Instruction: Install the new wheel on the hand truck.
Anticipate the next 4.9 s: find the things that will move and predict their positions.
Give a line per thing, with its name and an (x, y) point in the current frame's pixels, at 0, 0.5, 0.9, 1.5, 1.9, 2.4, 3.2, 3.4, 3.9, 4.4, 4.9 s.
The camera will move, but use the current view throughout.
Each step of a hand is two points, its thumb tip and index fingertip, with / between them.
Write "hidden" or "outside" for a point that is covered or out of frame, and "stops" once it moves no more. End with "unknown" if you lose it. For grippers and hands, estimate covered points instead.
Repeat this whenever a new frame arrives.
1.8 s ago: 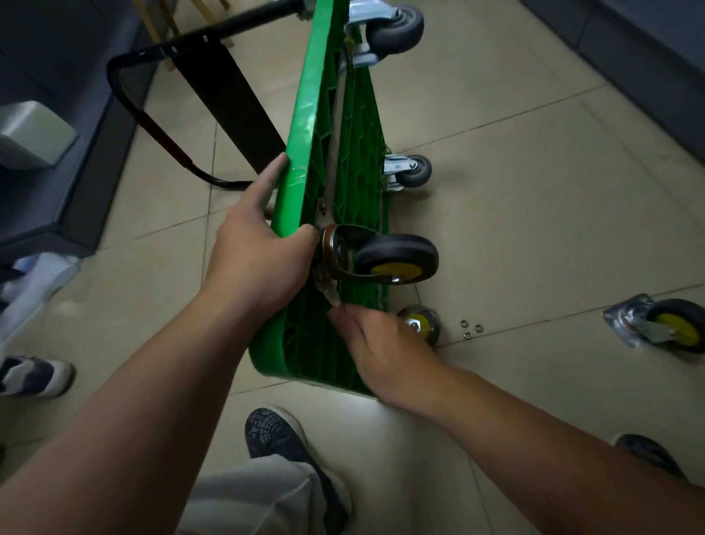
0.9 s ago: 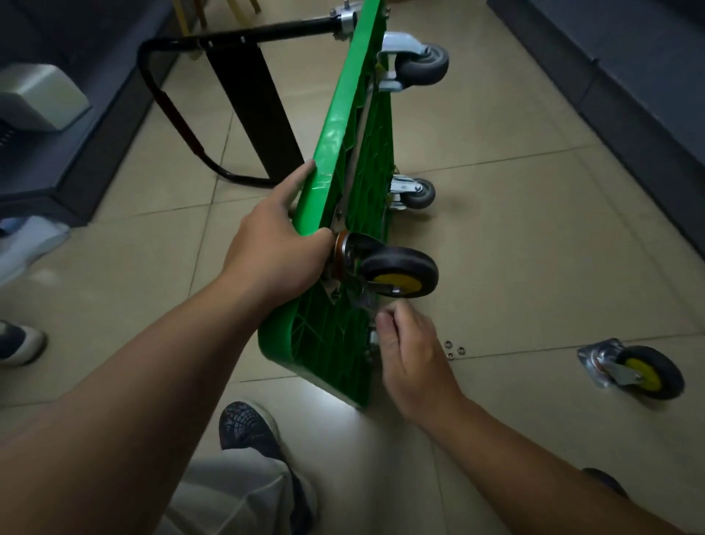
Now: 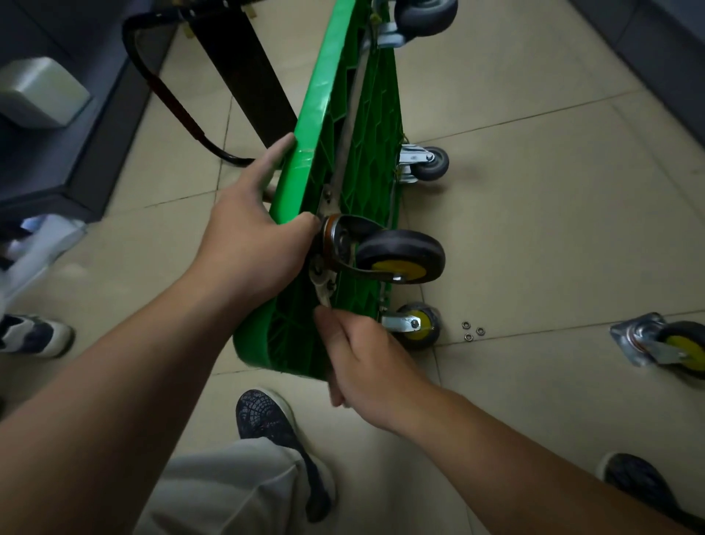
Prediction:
silver open-end wrench: (326, 303) (314, 369) (361, 303) (341, 289) (338, 291) (331, 361) (343, 289) (336, 294) (333, 365) (336, 361) (374, 313)
left hand: (309, 212)/(293, 122) (316, 215)/(294, 121) (316, 213)/(295, 119) (317, 211)/(298, 119) (318, 213)/(299, 120) (329, 219)/(302, 124) (315, 212)/(298, 119) (314, 212)/(297, 119) (316, 214)/(296, 122) (319, 216)/(291, 125) (316, 210)/(294, 121)
right hand: (319, 306)/(320, 348) (304, 301)/(300, 383) (368, 308)/(372, 329) (344, 291)/(328, 299) (328, 300)/(323, 320) (318, 304)/(302, 350) (341, 290)/(335, 301) (330, 300)/(326, 312) (317, 300)/(318, 380) (316, 276)/(313, 348) (378, 314)/(380, 338)

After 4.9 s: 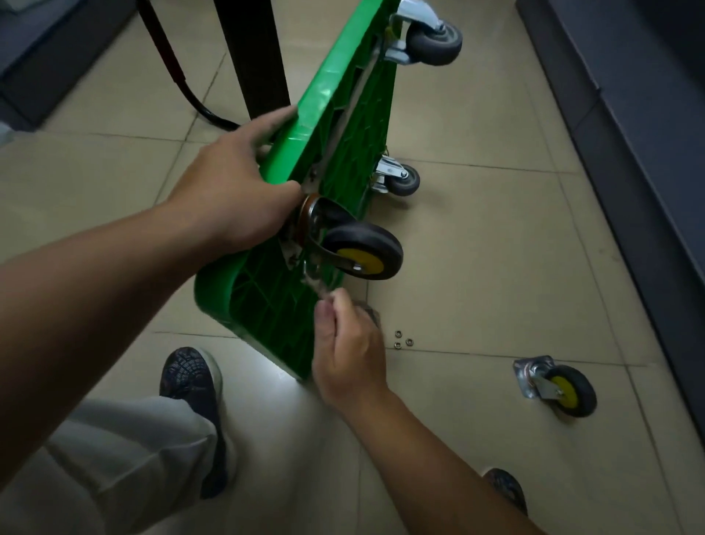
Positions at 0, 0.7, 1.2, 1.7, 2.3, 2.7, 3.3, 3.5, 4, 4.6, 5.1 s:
silver open-end wrench: (323, 292) (294, 265) (259, 326) (336, 310) (299, 271) (291, 269) (283, 277) (282, 273) (270, 320) (322, 276) (303, 270)
left hand: (294, 182)/(295, 94) (290, 178)/(294, 90) (303, 194)/(299, 93) (290, 192)/(289, 95) (293, 183)/(296, 92) (293, 181)/(296, 91) (286, 178)/(290, 92) (289, 176)/(289, 92) (308, 155)/(290, 102) (300, 152)/(288, 99) (309, 153)/(298, 103)
right hand: (327, 293)/(322, 318) (284, 269)/(279, 283) (276, 250)/(256, 300) (339, 317)/(326, 334) (300, 275)/(292, 276) (283, 279)/(280, 271) (267, 279)/(270, 287) (262, 278)/(265, 301) (267, 233)/(251, 296) (329, 281)/(325, 304) (308, 275)/(295, 286)

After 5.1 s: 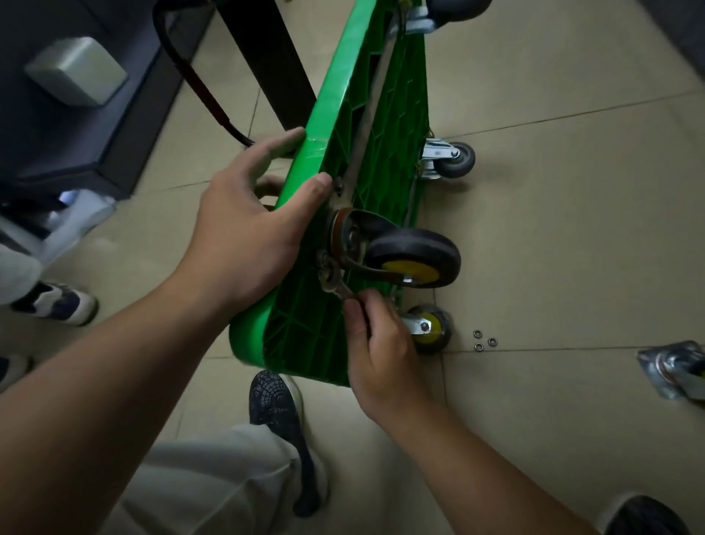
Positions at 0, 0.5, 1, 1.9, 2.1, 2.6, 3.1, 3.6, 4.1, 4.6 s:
silver open-end wrench: (347, 293) (341, 291) (329, 295) (359, 287) (344, 287) (333, 294) (348, 311) (346, 279) (325, 290) (349, 286)
right hand: (352, 300)/(343, 311) (344, 299)/(333, 304) (318, 297)/(306, 335) (357, 294)/(351, 321) (340, 296)/(333, 305) (314, 294)/(321, 333) (347, 314)/(343, 392) (346, 287)/(338, 301) (318, 288)/(305, 345) (353, 292)/(355, 320)

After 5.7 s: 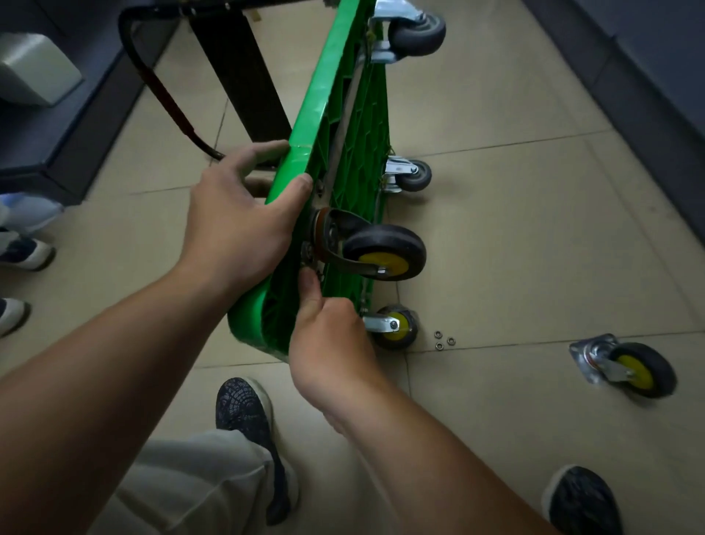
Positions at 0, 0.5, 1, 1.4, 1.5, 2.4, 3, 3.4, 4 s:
silver open-end wrench: (308, 265) (310, 275) (412, 370) (406, 371) (403, 372) (410, 380) stops
small steel hex nut: (438, 346) (438, 346) (438, 346) (438, 346) (438, 346) (438, 346) (438, 346) (434, 350) (385, 250)
left hand: (306, 169)/(289, 134) (305, 170)/(284, 137) (310, 256)/(287, 156) (255, 234)/(251, 147) (252, 229)/(250, 145) (244, 224)/(241, 153) (256, 224)/(237, 169) unknown
right hand: (305, 265)/(295, 319) (304, 287)/(304, 347) (408, 382)/(412, 378) (406, 380)/(400, 367) (404, 380)/(399, 370) (413, 387)/(412, 384) (429, 353)/(441, 346) (436, 355)/(437, 353) (391, 265)/(391, 248)

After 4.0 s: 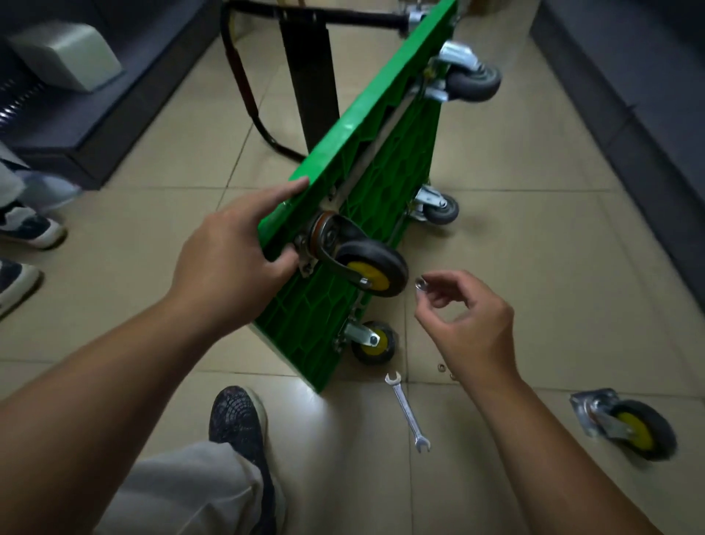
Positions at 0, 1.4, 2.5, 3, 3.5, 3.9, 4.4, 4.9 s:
small steel hex nut: (421, 283) (368, 274) (358, 281) (360, 278) (359, 282) (361, 280) (361, 274) (361, 284)
left hand: (292, 246)/(306, 170) (328, 242)/(337, 179) (323, 189)/(354, 186) (327, 188)/(352, 184) stops
right hand: (420, 297)/(423, 281) (380, 279)/(369, 260) (358, 291)/(365, 285) (363, 286)/(365, 276) (364, 294)/(367, 276) (364, 288)/(367, 281) (365, 281)/(365, 281) (362, 296)/(368, 288)

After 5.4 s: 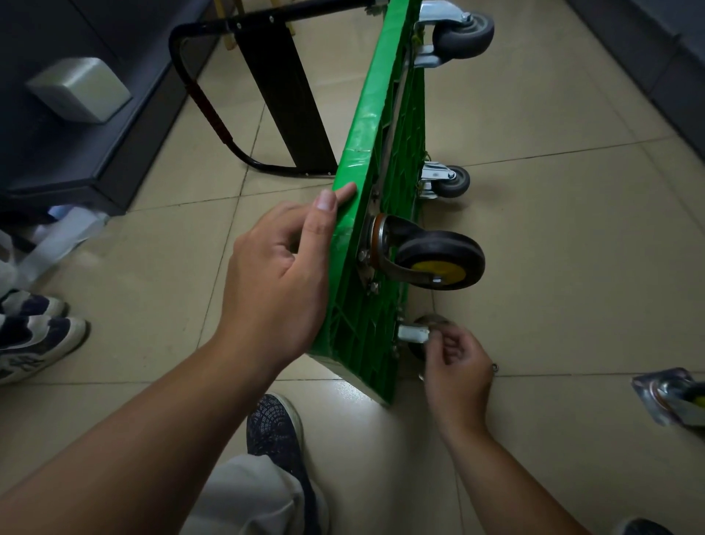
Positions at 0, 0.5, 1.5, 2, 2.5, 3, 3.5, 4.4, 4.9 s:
silver open-end wrench: hidden (449, 412) (439, 373) (404, 317) (390, 315) (386, 311) (384, 314) (404, 304) (388, 309)
left hand: (317, 193)/(346, 180) (311, 200)/(342, 188) (325, 197)/(343, 174) (321, 203)/(346, 177) (323, 205)/(350, 178) (320, 206)/(345, 178) (334, 200)/(346, 171) (362, 220)/(364, 147) (365, 216)/(364, 153)
right hand: (436, 333)/(432, 331) (447, 432)/(459, 419) (448, 383)/(436, 408) (418, 331)/(406, 319) (399, 322)/(381, 319) (392, 320)/(379, 325) (388, 309)/(372, 348) (410, 310)/(403, 319) (383, 320)/(381, 345)

